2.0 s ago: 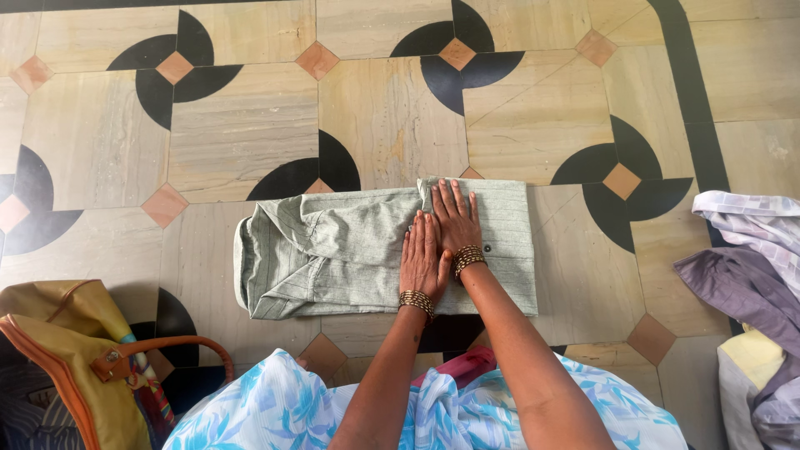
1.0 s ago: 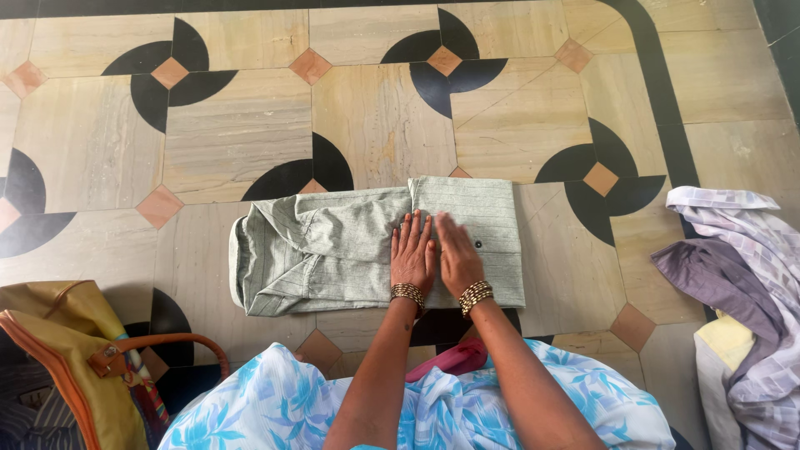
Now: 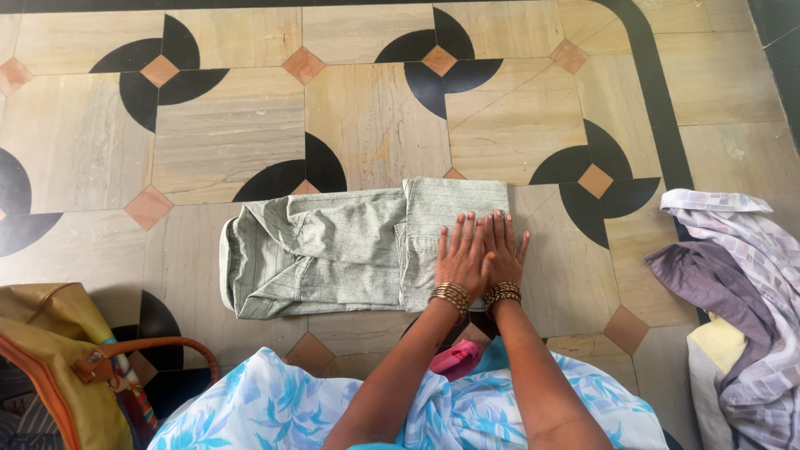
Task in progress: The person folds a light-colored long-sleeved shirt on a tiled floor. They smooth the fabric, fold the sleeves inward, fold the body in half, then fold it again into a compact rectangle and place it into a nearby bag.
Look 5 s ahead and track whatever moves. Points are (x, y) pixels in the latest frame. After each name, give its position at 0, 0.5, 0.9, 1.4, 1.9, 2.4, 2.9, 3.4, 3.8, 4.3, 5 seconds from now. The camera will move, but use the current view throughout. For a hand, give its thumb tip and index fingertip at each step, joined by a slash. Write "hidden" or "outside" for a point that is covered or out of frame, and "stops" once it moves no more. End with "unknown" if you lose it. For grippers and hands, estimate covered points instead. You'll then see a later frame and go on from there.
left hand: (490, 254)/(476, 219) (482, 228)/(465, 194) (444, 212)/(421, 182) (414, 225)/(398, 193) (493, 267)/(479, 230) (460, 255)/(444, 221) (426, 251)/(415, 220) (426, 253)/(415, 221) (423, 253)/(413, 221) (427, 251)/(409, 219) (406, 226)/(397, 198)
right hand: (474, 245)/(491, 215) (482, 244)/(490, 214) (481, 244)/(490, 216) (483, 242)/(492, 214) (483, 239)/(493, 214) (484, 240)/(493, 213) (483, 240)/(493, 213) (473, 233)/(491, 208) (425, 231)/(434, 202) (415, 230)/(413, 204) (413, 234)/(408, 209)

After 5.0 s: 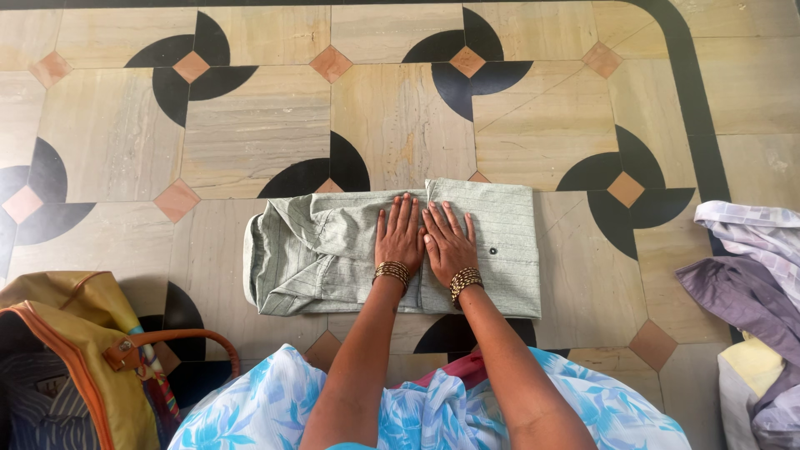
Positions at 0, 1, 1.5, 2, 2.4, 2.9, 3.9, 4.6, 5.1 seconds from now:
light green striped shirt: (391, 249) (391, 249) (391, 249) (391, 249) (391, 249) (391, 249) (406, 232) (438, 219) (440, 216)
left hand: (422, 228)/(414, 198) (358, 216)/(346, 188) (338, 211)/(324, 182) (445, 253)/(431, 219) (413, 248)/(399, 215) (375, 240)/(356, 205) (385, 235)/(364, 204) (411, 244)/(428, 221) (411, 244)/(428, 219)
right hand: (428, 236)/(425, 210) (429, 236)/(425, 210) (428, 235)/(425, 210) (421, 238)/(423, 209) (429, 234)/(425, 209) (428, 236)/(426, 210) (414, 261)/(413, 229) (455, 239)/(442, 202) (495, 199)/(529, 181)

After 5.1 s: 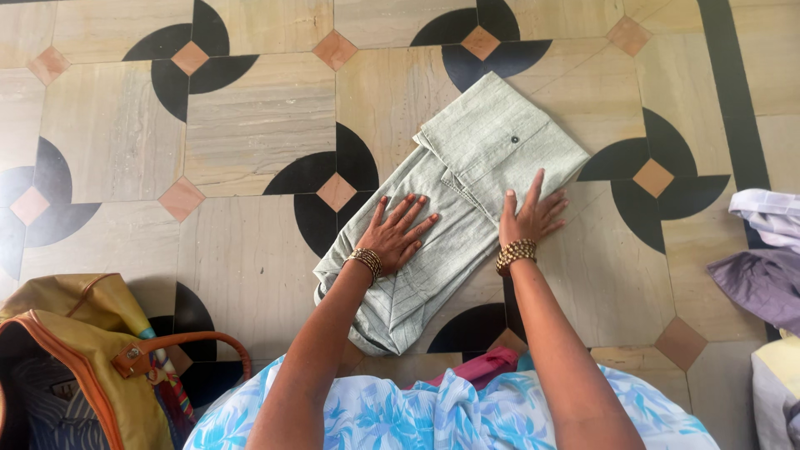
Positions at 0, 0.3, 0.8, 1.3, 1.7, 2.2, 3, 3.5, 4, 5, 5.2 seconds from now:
light green striped shirt: (450, 212) (456, 214) (476, 215) (476, 216) (476, 220) stops
left hand: (421, 242)/(438, 216) (430, 249)/(442, 220) (473, 251)/(470, 216) (472, 250)/(469, 216) (473, 252)/(467, 220) (489, 264)/(476, 230) (412, 186)/(390, 168) (416, 160)/(409, 158) (422, 171)/(425, 178) (418, 172)/(414, 179) (413, 179)/(398, 177)
right hand: (508, 193)/(543, 173) (506, 184)/(535, 159) (513, 160)/(527, 125) (510, 172)/(533, 144) (477, 214)/(489, 183) (481, 214)/(490, 180) (498, 239)/(507, 207) stops

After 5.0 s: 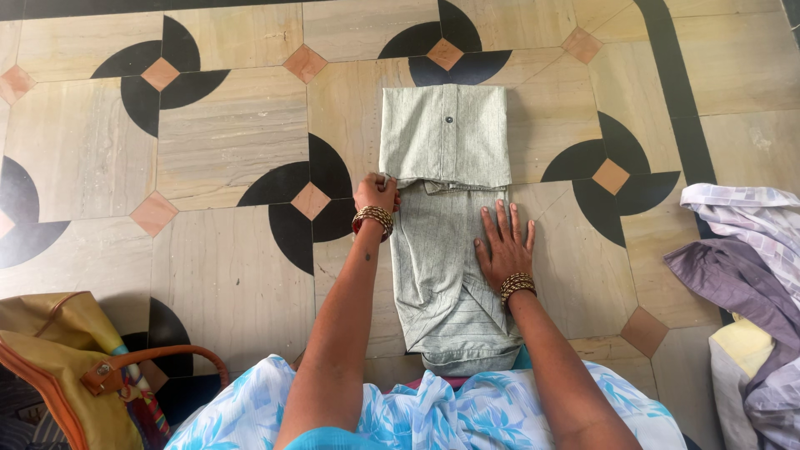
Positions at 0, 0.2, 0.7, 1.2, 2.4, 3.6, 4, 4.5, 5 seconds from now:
light green striped shirt: (450, 225) (449, 226) (452, 227) (452, 227) (452, 237) (451, 285) (444, 247) (447, 199) (446, 207)
left hand: (395, 179)/(391, 185) (391, 186)/(375, 185) (464, 306)/(482, 278) (460, 330)/(484, 305) (402, 355)/(436, 329) (406, 386)/(414, 378) (390, 280)/(372, 297) (392, 136)/(390, 136) (402, 212)/(381, 222)
right hand: (478, 241)/(485, 208) (479, 241)/(485, 208) (479, 240)/(486, 208) (479, 240)/(486, 208) (532, 340)/(475, 321) (539, 381)/(495, 372) (525, 299)/(516, 283) (501, 154)/(498, 157) (493, 198)/(511, 182)

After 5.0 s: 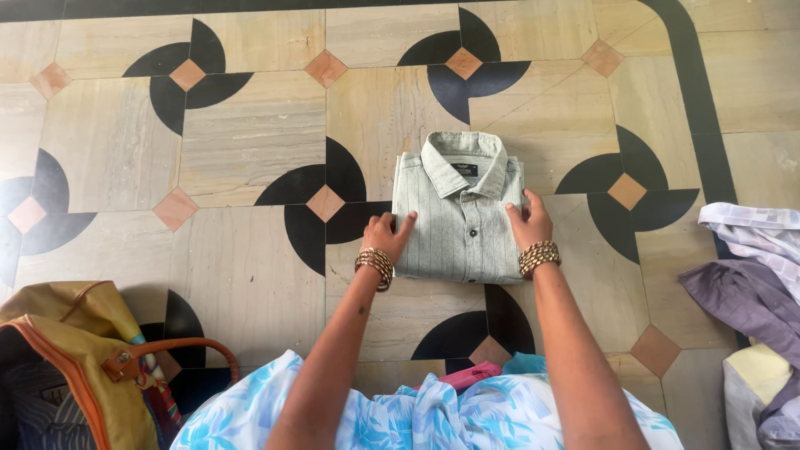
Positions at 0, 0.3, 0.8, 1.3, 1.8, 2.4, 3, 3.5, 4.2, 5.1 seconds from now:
light green striped shirt: (459, 215) (457, 216) (454, 245) stops
left hand: (414, 218)/(393, 228) (398, 233)/(393, 234) (398, 269)/(392, 272) (392, 204)/(387, 208) (394, 202)/(381, 181) (445, 262)/(419, 230) (446, 260)/(422, 229) (446, 259)/(422, 228) (442, 260)/(419, 228) (405, 210)/(389, 183)
right hand: (507, 208)/(526, 192) (502, 231)/(520, 212) (506, 267)/(517, 262) (505, 212)/(514, 205) (502, 205)/(516, 202) (460, 259)/(460, 247) (476, 233)/(487, 214) (485, 216)/(503, 182) (452, 250)/(471, 224) (451, 252)/(468, 227)

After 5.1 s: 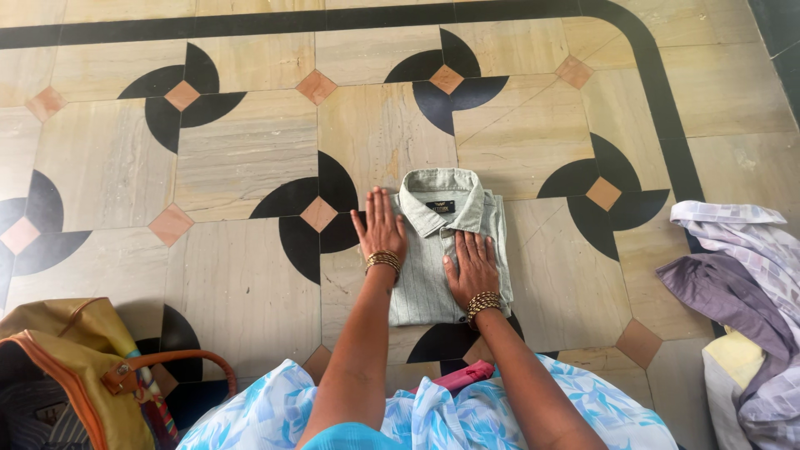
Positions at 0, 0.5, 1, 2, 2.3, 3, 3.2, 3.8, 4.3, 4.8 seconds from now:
left hand: (399, 216)/(382, 190) (425, 250)/(404, 222) (435, 261)/(413, 230) stops
right hand: (446, 256)/(461, 230) (446, 255)/(461, 230) (456, 247)/(469, 224) (498, 214)/(517, 191) (477, 231)/(502, 211) (467, 239)/(479, 217) (479, 231)/(490, 205) (456, 252)/(453, 242) (437, 255)/(439, 225) (444, 254)/(446, 231)

